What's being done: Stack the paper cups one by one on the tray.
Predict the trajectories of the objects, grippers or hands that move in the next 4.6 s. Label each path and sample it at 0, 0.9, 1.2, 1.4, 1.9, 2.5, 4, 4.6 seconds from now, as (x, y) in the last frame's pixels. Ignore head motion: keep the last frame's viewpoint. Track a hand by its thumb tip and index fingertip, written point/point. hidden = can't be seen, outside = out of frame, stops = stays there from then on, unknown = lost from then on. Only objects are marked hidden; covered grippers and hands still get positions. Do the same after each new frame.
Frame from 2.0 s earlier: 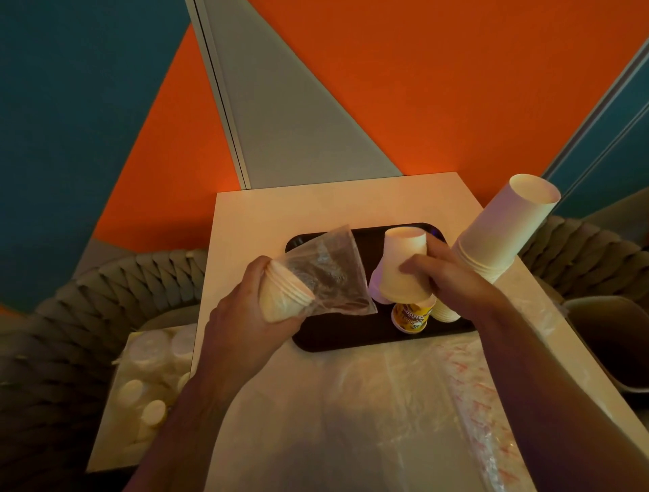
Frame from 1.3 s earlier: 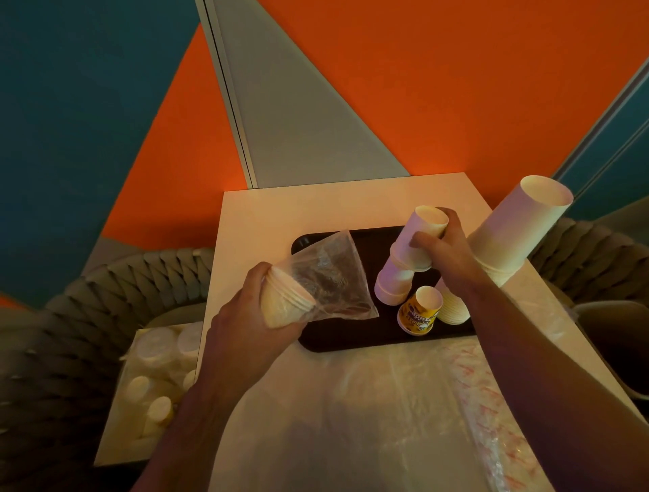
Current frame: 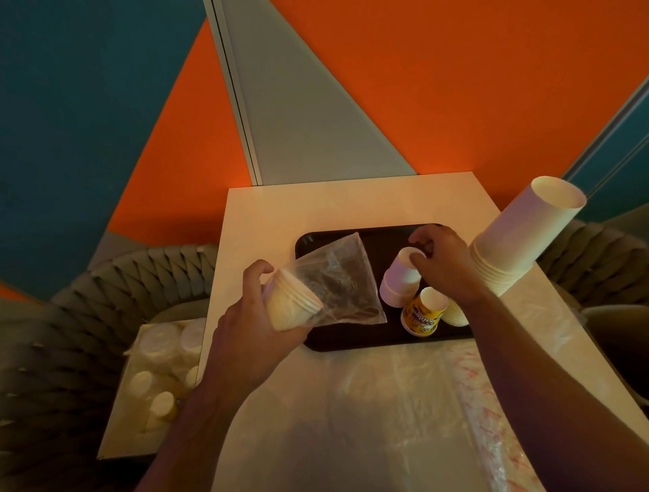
white paper cup: (406, 270) (420, 265) (420, 265) (420, 265) (420, 265) (420, 265) hidden hidden
white paper cup: (298, 291) (332, 300) (338, 284) (340, 284) (353, 285) (368, 296) (406, 268) (416, 260)
white paper cup: (288, 303) (316, 313) (313, 313) (317, 312) (308, 306) (310, 306) (291, 300) (306, 294)
clear plastic bag: (335, 283) (361, 305) (358, 284) (358, 283) (351, 283) (347, 304) (332, 292) (347, 280)
left hand: (320, 325)/(276, 267) (353, 340)/(321, 268) (344, 336)/(312, 271) (342, 338)/(312, 272) (337, 330)/(306, 264) (337, 330)/(307, 262) (307, 328)/(280, 265) (328, 316)/(296, 256)
right hand: (414, 256)/(409, 241) (333, 314)/(325, 292) (348, 295)/(343, 276) (347, 303)/(342, 257) (365, 270)/(356, 254) (358, 316)/(348, 262) (417, 275)/(405, 241) (382, 276)/(367, 273)

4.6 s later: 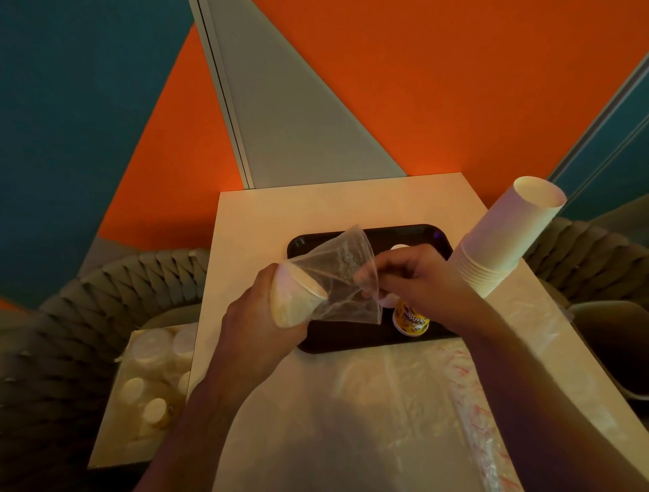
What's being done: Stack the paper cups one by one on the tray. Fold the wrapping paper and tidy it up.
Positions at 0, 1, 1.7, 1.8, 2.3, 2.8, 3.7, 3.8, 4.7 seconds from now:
white paper cup: (295, 296) (336, 291) (359, 315) (371, 317) (416, 240) (396, 267) stops
clear plastic bag: (336, 281) (325, 296) (312, 298) (312, 296) (311, 303) (300, 292) (248, 269) (259, 266) (366, 328)
left hand: (318, 318)/(285, 258) (312, 315)/(307, 287) (322, 294)/(318, 287) (305, 296)/(305, 293) (282, 302)/(283, 310) (277, 297)/(288, 305) (250, 279)/(276, 266) (247, 277)/(264, 265) (299, 335)/(320, 300)
right hand: (370, 276)/(355, 274) (346, 318)/(344, 266) (352, 341)/(337, 286) (362, 342)/(350, 294) (403, 261)/(429, 211) (394, 273)/(407, 258) (319, 298)/(320, 302) (331, 299)/(339, 300) (459, 324)/(444, 310)

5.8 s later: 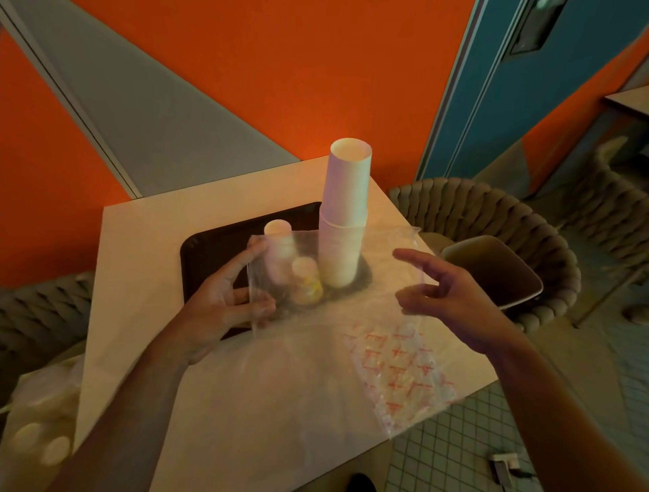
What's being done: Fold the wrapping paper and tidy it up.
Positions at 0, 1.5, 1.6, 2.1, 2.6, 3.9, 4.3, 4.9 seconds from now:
clear plastic bag: (335, 274) (359, 254) (360, 258) (388, 352) (392, 361) (383, 356) (386, 357) (390, 353)
left hand: (272, 304)/(266, 241) (327, 312)/(285, 239) (340, 313)/(294, 244) (339, 300)/(342, 280) (348, 318)/(349, 302) (342, 318)/(342, 312) unknown
right hand: (404, 301)/(399, 252) (433, 300)/(386, 285) (392, 283)/(372, 281) (413, 322)/(402, 320) (407, 331)/(406, 319) (394, 389)/(387, 362) (388, 395)/(385, 361) (382, 416)/(387, 357)

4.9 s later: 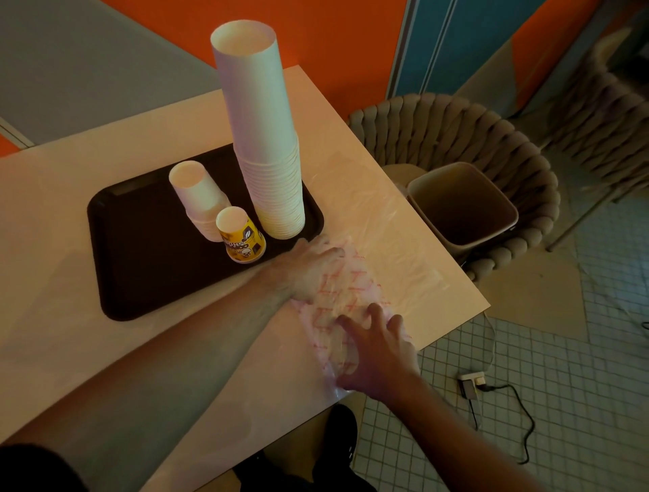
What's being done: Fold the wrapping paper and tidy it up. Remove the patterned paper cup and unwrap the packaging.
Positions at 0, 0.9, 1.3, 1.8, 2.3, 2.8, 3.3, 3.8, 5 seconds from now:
clear plastic bag: (350, 304) (349, 304) (350, 318) stops
left hand: (315, 282)/(341, 253) (332, 271)/(341, 261) (292, 287)/(306, 272) (88, 352)/(99, 334) outside (17, 436)/(12, 418) (26, 448)/(31, 430) outside outside/(67, 345)
right hand: (332, 379)/(338, 314) (346, 349)/(345, 315) (329, 324)/(314, 310) (148, 358)/(133, 348) outside (40, 454)/(22, 420) (39, 449)/(16, 419) outside (16, 400)/(22, 346)

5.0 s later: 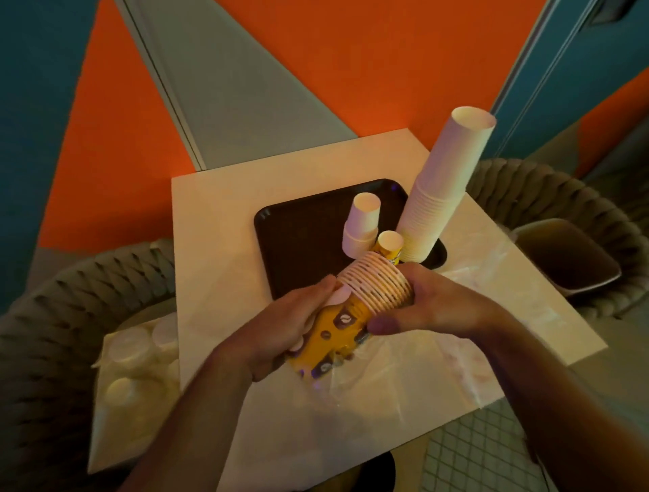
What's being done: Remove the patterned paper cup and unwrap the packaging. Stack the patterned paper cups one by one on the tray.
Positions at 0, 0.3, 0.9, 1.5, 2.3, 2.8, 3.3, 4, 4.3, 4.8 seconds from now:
stack of yellow patterned cups in a plastic sleeve: (348, 317) (412, 310) (440, 277) (446, 267) (433, 266) (440, 270) (443, 271) (428, 281) (390, 279) (327, 265)
yellow patterned paper cup: hidden hidden hidden hidden hidden hidden hidden (428, 268) (407, 251) (381, 243)
left hand: (339, 280)/(362, 302) (401, 269)/(414, 268) (448, 310)/(428, 230) (444, 298)/(432, 226) (437, 303)/(412, 227) (433, 302)/(400, 232) (437, 306)/(408, 229) (434, 312)/(412, 234) (403, 307)/(381, 232) (344, 298)/(311, 227)
right hand: (364, 327)/(348, 296) (412, 280)/(396, 279) (427, 302)/(409, 289) (455, 279)/(425, 250) (515, 216)/(502, 192) (501, 231)/(491, 225) (480, 273)/(448, 224) (453, 292)/(425, 246) (426, 273)/(409, 227) (393, 281)/(392, 221)

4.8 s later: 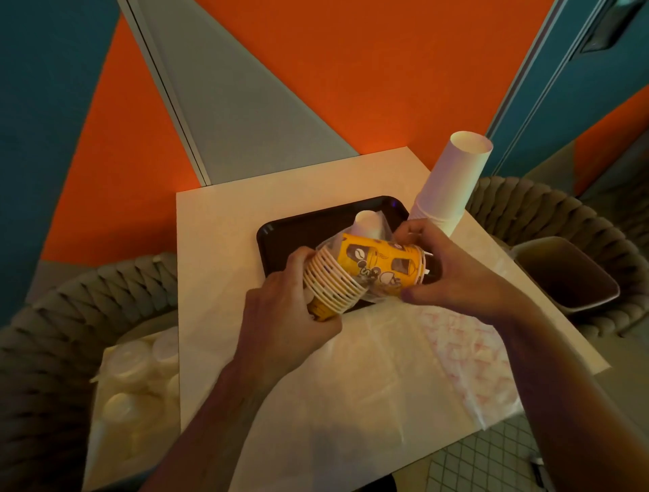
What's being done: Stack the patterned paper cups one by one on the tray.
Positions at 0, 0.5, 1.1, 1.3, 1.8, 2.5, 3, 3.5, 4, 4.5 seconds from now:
stack of yellow patterned cups in a plastic sleeve: (330, 285) (291, 282) (290, 288) (294, 286) (306, 280) (313, 281) (336, 278) (347, 280) (346, 279) (337, 275)
yellow patterned paper cup: (382, 263) (417, 245) (407, 244) (403, 246) (397, 248) (389, 268) (398, 272) stops
yellow patterned paper cup: hidden (304, 269) (300, 273) (303, 271) (314, 266) (322, 266) (346, 262) (358, 263) (361, 249) (384, 240)
left hand: (345, 316)/(314, 247) (310, 314)/(276, 247) (310, 313)/(273, 255) (313, 311)/(275, 254) (325, 305)/(288, 252) (331, 308)/(291, 250) (352, 310)/(327, 249) (363, 307)/(343, 240) (367, 308)/(334, 242) (354, 298)/(329, 235)
right hand: (394, 301)/(393, 242) (401, 277)/(422, 227) (396, 265)/(418, 220) (394, 266)/(399, 215) (402, 253)/(391, 227) (398, 271)/(381, 246) (393, 245)/(378, 241) (362, 274)/(354, 258) (373, 259)/(368, 247) (400, 247)/(397, 203)

